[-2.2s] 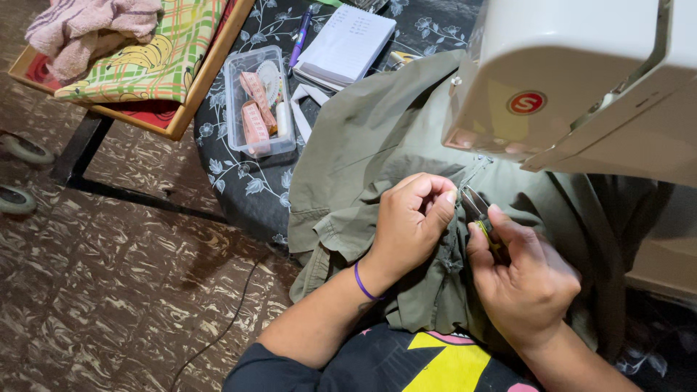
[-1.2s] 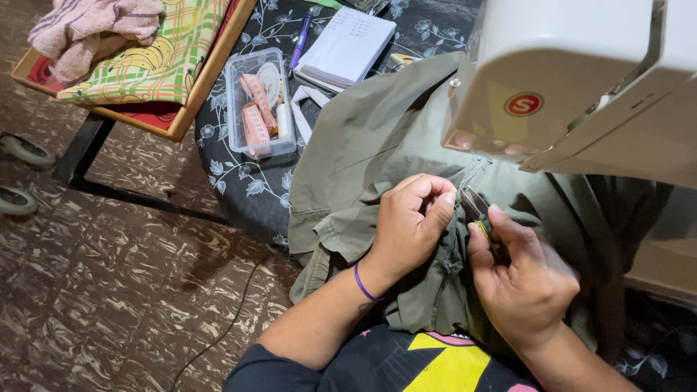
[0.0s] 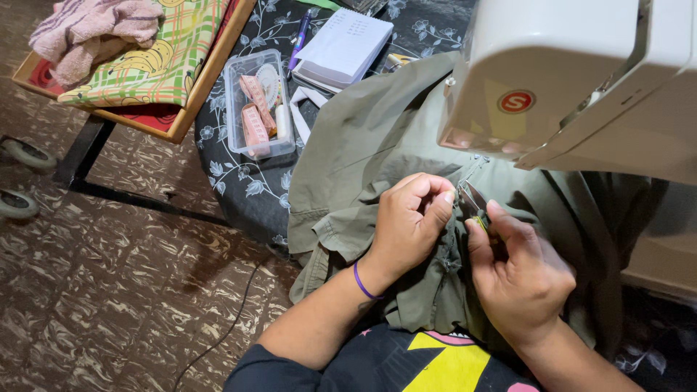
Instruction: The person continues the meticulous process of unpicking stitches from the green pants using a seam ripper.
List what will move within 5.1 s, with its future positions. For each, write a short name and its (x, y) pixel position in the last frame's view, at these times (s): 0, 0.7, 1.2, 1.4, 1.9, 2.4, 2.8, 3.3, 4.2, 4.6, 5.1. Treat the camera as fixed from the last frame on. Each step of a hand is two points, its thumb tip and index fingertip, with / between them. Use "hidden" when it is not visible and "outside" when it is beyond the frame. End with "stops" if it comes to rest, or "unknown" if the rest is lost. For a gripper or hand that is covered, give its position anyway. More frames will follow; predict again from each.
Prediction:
yellow-handled thread snips (seam ripper): (478, 215) (480, 238) (478, 236) (483, 234) (499, 233) (485, 235) (483, 235) (488, 240) (475, 210) (473, 208) (468, 220)
right hand: (476, 226)/(494, 211) (476, 239)/(491, 225) (474, 240)/(488, 226) (476, 240)/(495, 222) (485, 241)/(508, 224) (480, 239)/(487, 223) (478, 238)/(485, 223) (486, 240)/(486, 228) (487, 197)/(501, 211) (481, 199)/(503, 217) (475, 200)/(500, 228)

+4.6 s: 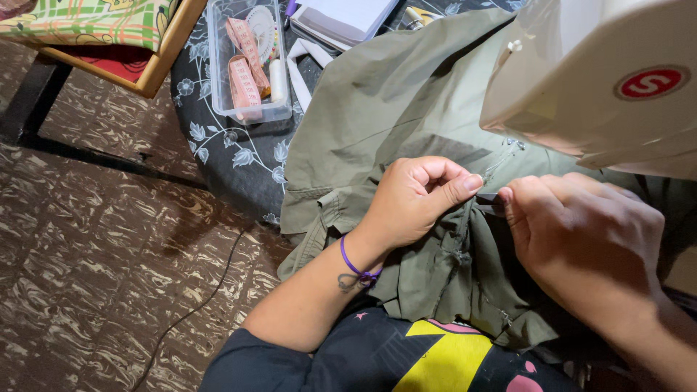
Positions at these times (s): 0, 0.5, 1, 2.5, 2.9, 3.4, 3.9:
yellow-handled thread snips (seam ripper): (497, 199) (492, 213) (494, 214) (488, 198) (488, 196) (510, 199) (515, 198)
left hand: (478, 183)/(470, 195) (479, 183)/(470, 195) (476, 178)/(462, 197) (476, 177)/(461, 198) (476, 177)/(465, 195) (476, 176)/(469, 193) (480, 212)/(479, 177)
right hand: (508, 190)/(531, 213) (501, 191)/(527, 225) (504, 199)/(527, 232) (495, 199)/(531, 209) (496, 196)/(530, 206) (494, 214)/(516, 194) (499, 209)/(520, 194)

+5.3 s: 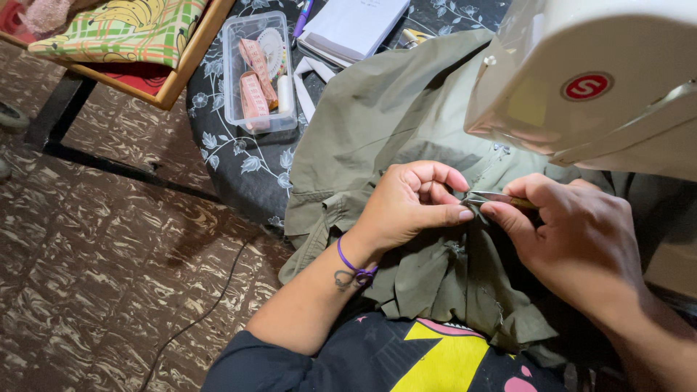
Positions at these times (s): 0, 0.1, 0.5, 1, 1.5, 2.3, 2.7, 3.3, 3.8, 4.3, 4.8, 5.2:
olive green pants: (475, 183) (475, 182) (475, 185) (487, 199) (493, 212) (489, 210) (487, 205) (488, 206) (494, 209) (496, 210) (496, 211) (503, 211)
yellow-handled thread snips (seam ripper): (505, 199) (505, 199) (507, 208) (662, 293) (675, 316) (693, 347) (693, 347) (693, 347) (693, 347) (693, 347) (693, 347) hidden
left hand: (468, 215)/(464, 192) (468, 216)/(464, 192) (466, 196)/(460, 195) (481, 198)/(462, 195) (471, 218)/(461, 219) (484, 205)/(471, 216) (478, 208)/(468, 209) (479, 198)/(475, 209) (493, 207)/(481, 199) (493, 237)/(485, 203) (492, 246)/(488, 240) (491, 244)/(484, 242)
right hand: (492, 208)/(515, 199) (492, 207)/(516, 197) (491, 223)/(519, 201) (614, 273)/(631, 268) (643, 315)/(679, 318) (499, 229)/(501, 197) (511, 224)/(498, 196) (509, 231)/(499, 200) (514, 235)/(500, 202) (488, 261)/(511, 222) (514, 239)/(502, 220) (537, 265)/(540, 252)

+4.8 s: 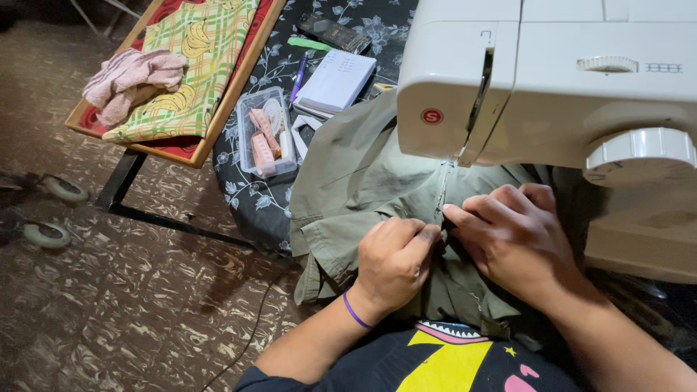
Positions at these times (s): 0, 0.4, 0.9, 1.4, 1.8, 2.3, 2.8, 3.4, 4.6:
olive green pants: (440, 209) (442, 207) (450, 214) (452, 215) (452, 213) (441, 208) (432, 197) (439, 197) (433, 191)
yellow-handled thread snips (seam ripper): (638, 309) hidden hidden hidden (630, 304) (459, 204) (471, 205) (465, 186) (446, 199)
left hand: (437, 235)/(435, 231) (438, 233)/(432, 233) (427, 206)/(428, 207) (429, 197)/(428, 206) (431, 212)/(443, 207) (432, 208)/(434, 201) (423, 198)/(418, 196) (429, 203)/(428, 203) (428, 193)/(427, 204)
right hand: (462, 230)/(447, 215) (472, 244)/(471, 233) (626, 325)/(667, 329) (641, 317)/(681, 343) (637, 311)/(621, 300) (473, 205)/(462, 223) (490, 217)/(479, 221) (488, 200)/(477, 184) (504, 217)/(459, 184)

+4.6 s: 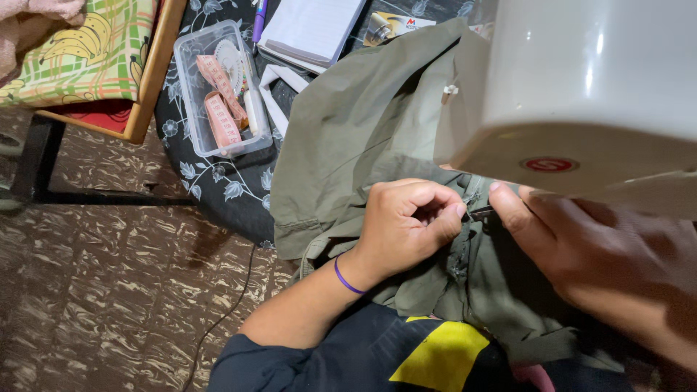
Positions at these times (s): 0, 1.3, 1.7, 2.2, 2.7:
right hand: (559, 233)/(502, 186) (550, 217)/(507, 189) (531, 207)/(495, 194) (535, 209)/(496, 193) (529, 210)/(504, 204)

